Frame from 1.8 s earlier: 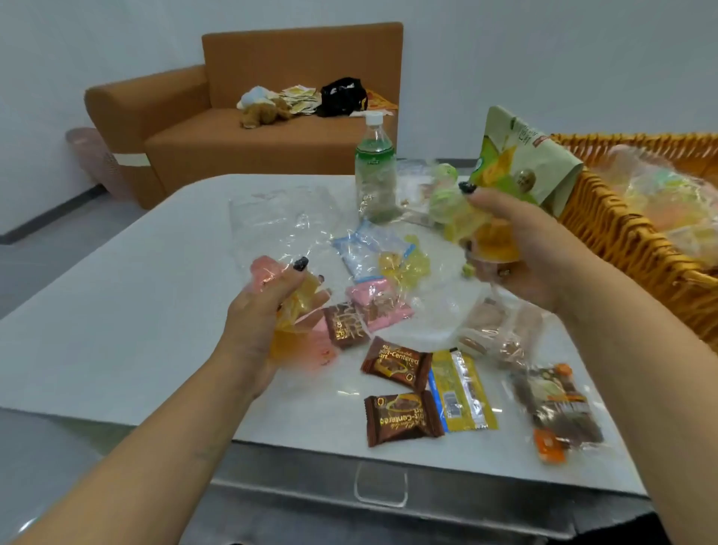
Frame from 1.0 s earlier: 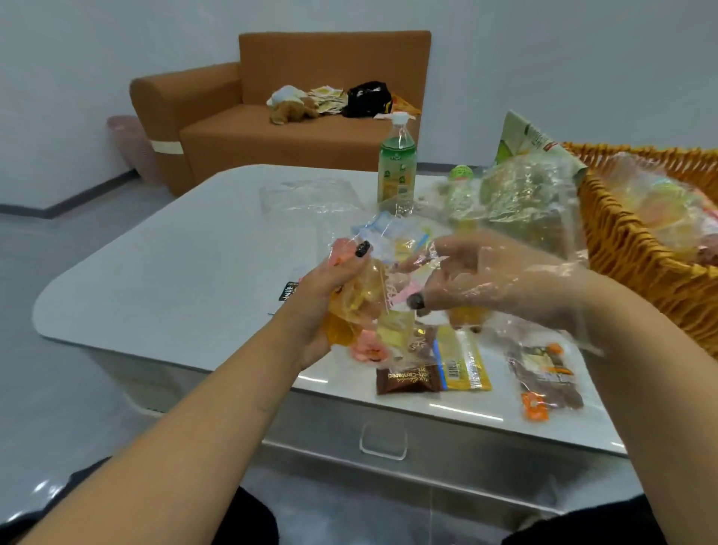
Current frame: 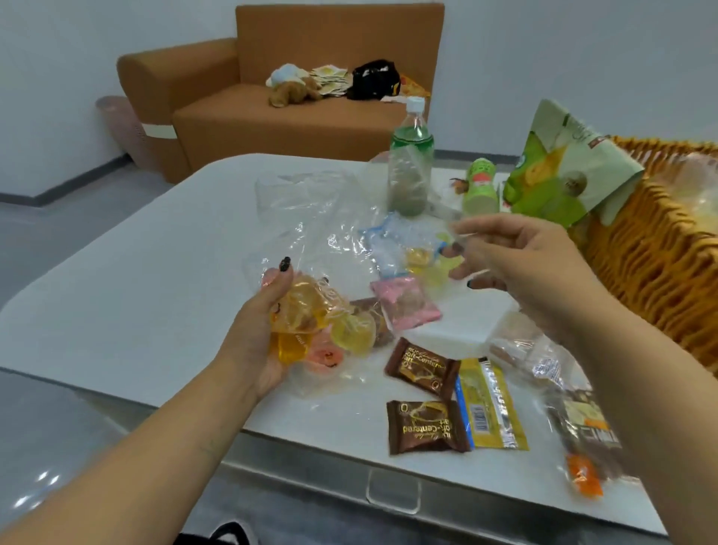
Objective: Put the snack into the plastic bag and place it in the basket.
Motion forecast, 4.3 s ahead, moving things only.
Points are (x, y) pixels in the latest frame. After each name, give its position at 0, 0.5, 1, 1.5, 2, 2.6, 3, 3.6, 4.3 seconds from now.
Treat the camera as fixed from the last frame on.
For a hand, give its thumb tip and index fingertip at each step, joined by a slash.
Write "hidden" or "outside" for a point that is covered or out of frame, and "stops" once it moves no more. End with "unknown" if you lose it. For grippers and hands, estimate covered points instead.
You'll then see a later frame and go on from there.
clear plastic bag of jelly cups: (331, 287) (320, 261) (312, 238) (363, 295) (467, 398) (437, 366) (437, 354) (441, 346) (358, 271)
handful of yellow and orange jelly cups: (350, 329) (341, 293) (334, 278) (376, 347) hidden hidden hidden hidden hidden
pair of pale yellow jelly cups: (440, 267) (443, 274) (445, 279) (545, 268) (518, 381) (434, 336) (428, 302) (398, 308) (316, 252)
left hand: (296, 266)/(314, 270) (291, 249)/(305, 257) (283, 231)/(282, 237) (340, 269)/(352, 278) (447, 363)/(415, 329) (398, 342)/(409, 332) (405, 326)/(411, 321) (406, 309)/(406, 306) (317, 266)/(326, 264)
right hand: (462, 247)/(452, 232) (406, 265)/(423, 232) (445, 285)/(440, 256) (536, 251)/(523, 229) (475, 343)/(466, 337) (422, 334)/(387, 315) (443, 327)/(409, 284) (428, 328)/(407, 307) (497, 227)/(485, 219)

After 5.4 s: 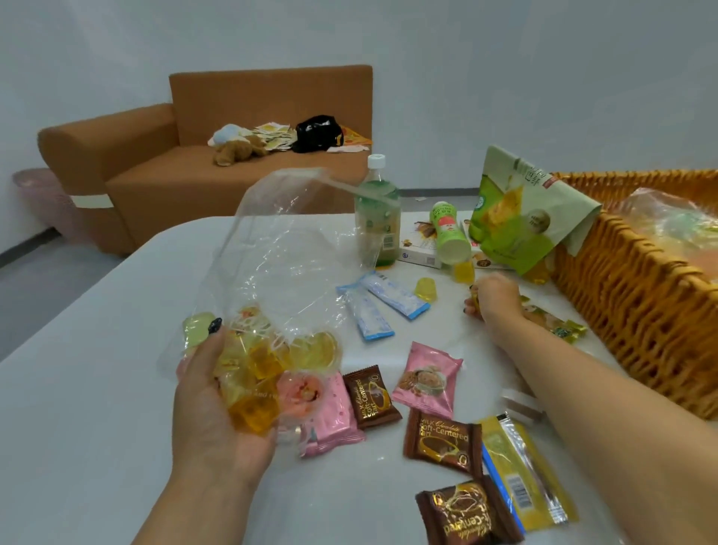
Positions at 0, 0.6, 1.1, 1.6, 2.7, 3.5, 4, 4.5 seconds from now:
clear plastic bag of jelly cups: (280, 320) (320, 332) (330, 321) (340, 322) (353, 329) (425, 399) (481, 440) (458, 425)
orange jelly cup with printed lid: (475, 301) (514, 300) (537, 300) hidden hidden outside (638, 439) (557, 420)
orange jelly cup: (538, 272) hidden hidden hidden hidden outside (582, 380) (511, 365)
orange jelly cup: (462, 271) (462, 271) (462, 271) (462, 271) hidden (709, 266) (523, 412) (464, 409)
large green snack pouch: (530, 214) (530, 214) (530, 214) (520, 225) (535, 225) stops
left hand: (238, 322)/(236, 307) (285, 320)/(293, 310) (291, 316)/(296, 305) (304, 312)/(311, 298) (326, 311)/(339, 300) (385, 388)/(368, 368) (421, 407)/(452, 410) (403, 407)/(439, 402)
right hand: (482, 289)/(475, 291) (512, 284)/(510, 293) (516, 279)/(527, 291) (492, 300)/(506, 300) (471, 271)/(471, 258) outside (547, 430)/(511, 391) (476, 405)/(499, 430)

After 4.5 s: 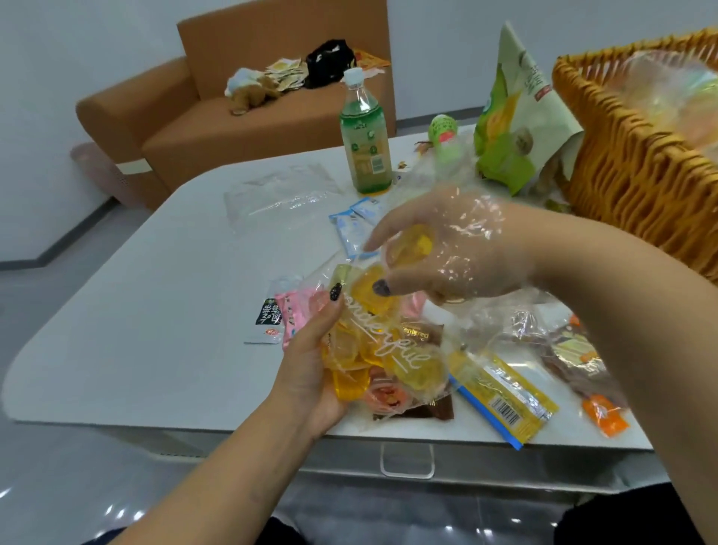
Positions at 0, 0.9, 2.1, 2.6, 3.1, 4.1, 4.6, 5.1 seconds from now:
clear plastic bag of jelly cups: (398, 315) (401, 309) (323, 249) (301, 256) (316, 271) (385, 280) (360, 229) (349, 228)
orange jelly cup with printed lid: (449, 290) (432, 280) (349, 253) (325, 263) (342, 282) (429, 317) (402, 236) (374, 227)
orange jelly cup: (411, 245) (385, 288) (290, 241) (271, 250) (286, 254) (359, 259) (322, 217) hidden
orange jelly cup: (374, 289) (379, 309) hidden hidden hidden hidden hidden hidden
pale yellow jelly cup: (415, 209) (415, 209) (415, 209) (413, 215) (406, 97) (394, 286) (360, 224) hidden
left hand: (347, 300)/(382, 296) (364, 315)/(383, 296) (261, 254)/(295, 245) (243, 263)/(280, 254) (260, 264)/(289, 260) (326, 257)/(364, 261) (295, 233)/(331, 232) (313, 233)/(327, 239)
right hand: (384, 285)/(392, 299) (367, 260)/(398, 264) (427, 205)/(436, 193) (410, 223)/(409, 214) (421, 83)/(414, 71) (416, 206)/(421, 217) (492, 66)/(429, 128) (408, 177)/(385, 167)

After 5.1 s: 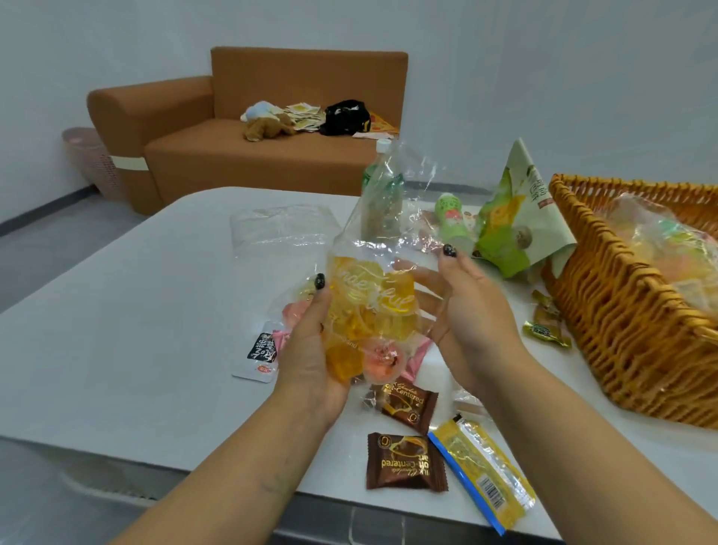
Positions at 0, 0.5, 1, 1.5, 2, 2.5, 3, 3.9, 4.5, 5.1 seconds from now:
clear plastic bag of jelly cups: (374, 287) (347, 293) (308, 293) (380, 352) (378, 369) (378, 378) (378, 394) (367, 407) (368, 398) (375, 420)
left hand: (338, 284)/(351, 292) (391, 359)/(354, 271) (327, 317)/(319, 275) (363, 364)/(362, 300) (326, 329)/(343, 285) (321, 347)/(345, 299) (312, 376)/(320, 376) (310, 374)/(314, 381) (365, 381)/(333, 329) (340, 431)/(355, 381)
right hand: (437, 254)/(417, 240) (360, 256)/(334, 245) (341, 245)/(319, 252) (435, 289)/(425, 248) (414, 299)/(403, 301) (450, 325)/(439, 327) (463, 335)/(450, 351) (371, 355)/(397, 323) (371, 398)/(413, 341) (367, 422)/(402, 314)

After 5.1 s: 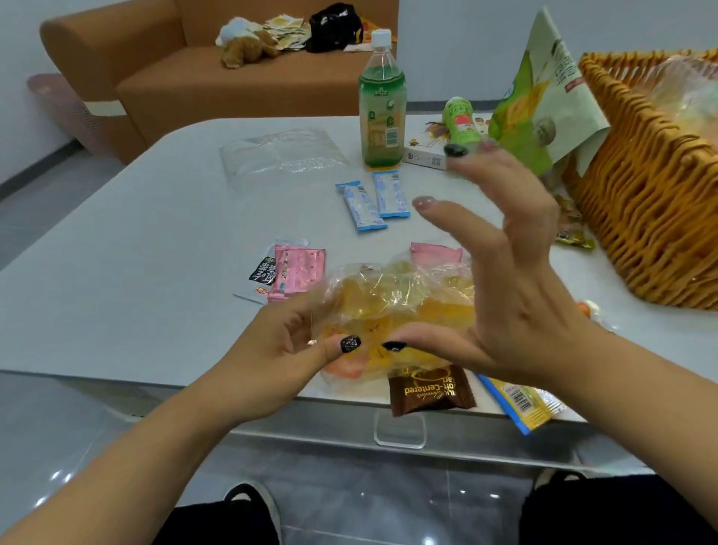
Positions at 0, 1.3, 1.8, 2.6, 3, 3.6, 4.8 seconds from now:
clear plastic bag of jelly cups: (393, 320) (450, 237) (494, 236) outside (701, 131) (636, 198) (663, 192)
left hand: (358, 338)/(369, 288) (503, 209)/(526, 197) outside/(691, 126) outside outside outside outside/(684, 97)
right hand: (384, 319)/(415, 200) (659, 381)/(562, 141) outside outside outside outside outside

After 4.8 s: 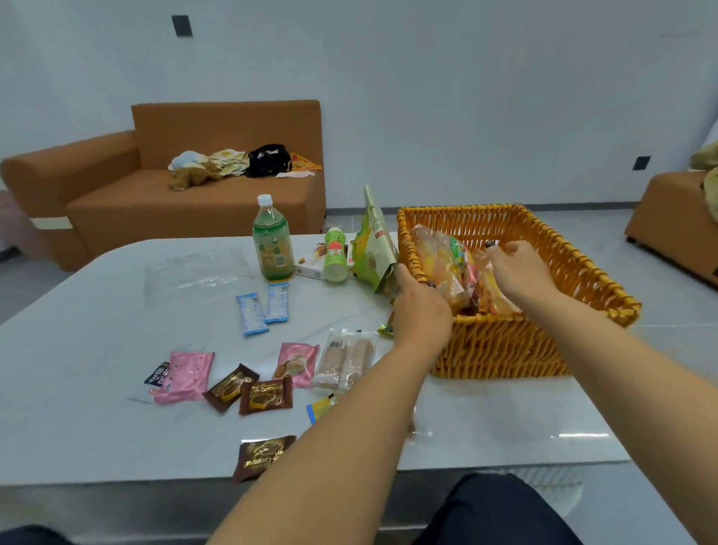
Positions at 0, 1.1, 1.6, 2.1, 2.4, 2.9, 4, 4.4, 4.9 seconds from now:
clear plastic bag of jelly cups: (494, 287) (539, 267) stops
empty clear plastic bag: (196, 273) (196, 273) (196, 273) (196, 268) (169, 262) (221, 337) (260, 468) (290, 494) (306, 491)
left hand: (425, 289)/(396, 260) (199, 399)/(185, 351) (196, 307)/(198, 291) (178, 303)/(176, 283) (139, 338)/(136, 300) (157, 401)/(170, 357) (199, 497)/(198, 398) (242, 498)/(235, 377) (247, 502)/(251, 399)
right hand: (492, 244)/(511, 241) (252, 438)/(280, 371) (249, 375)/(255, 339) (262, 363)/(265, 334) (257, 358)/(262, 322) (291, 337)/(280, 301) (236, 478)/(201, 452) (215, 501)/(193, 480) (239, 490)/(206, 482)

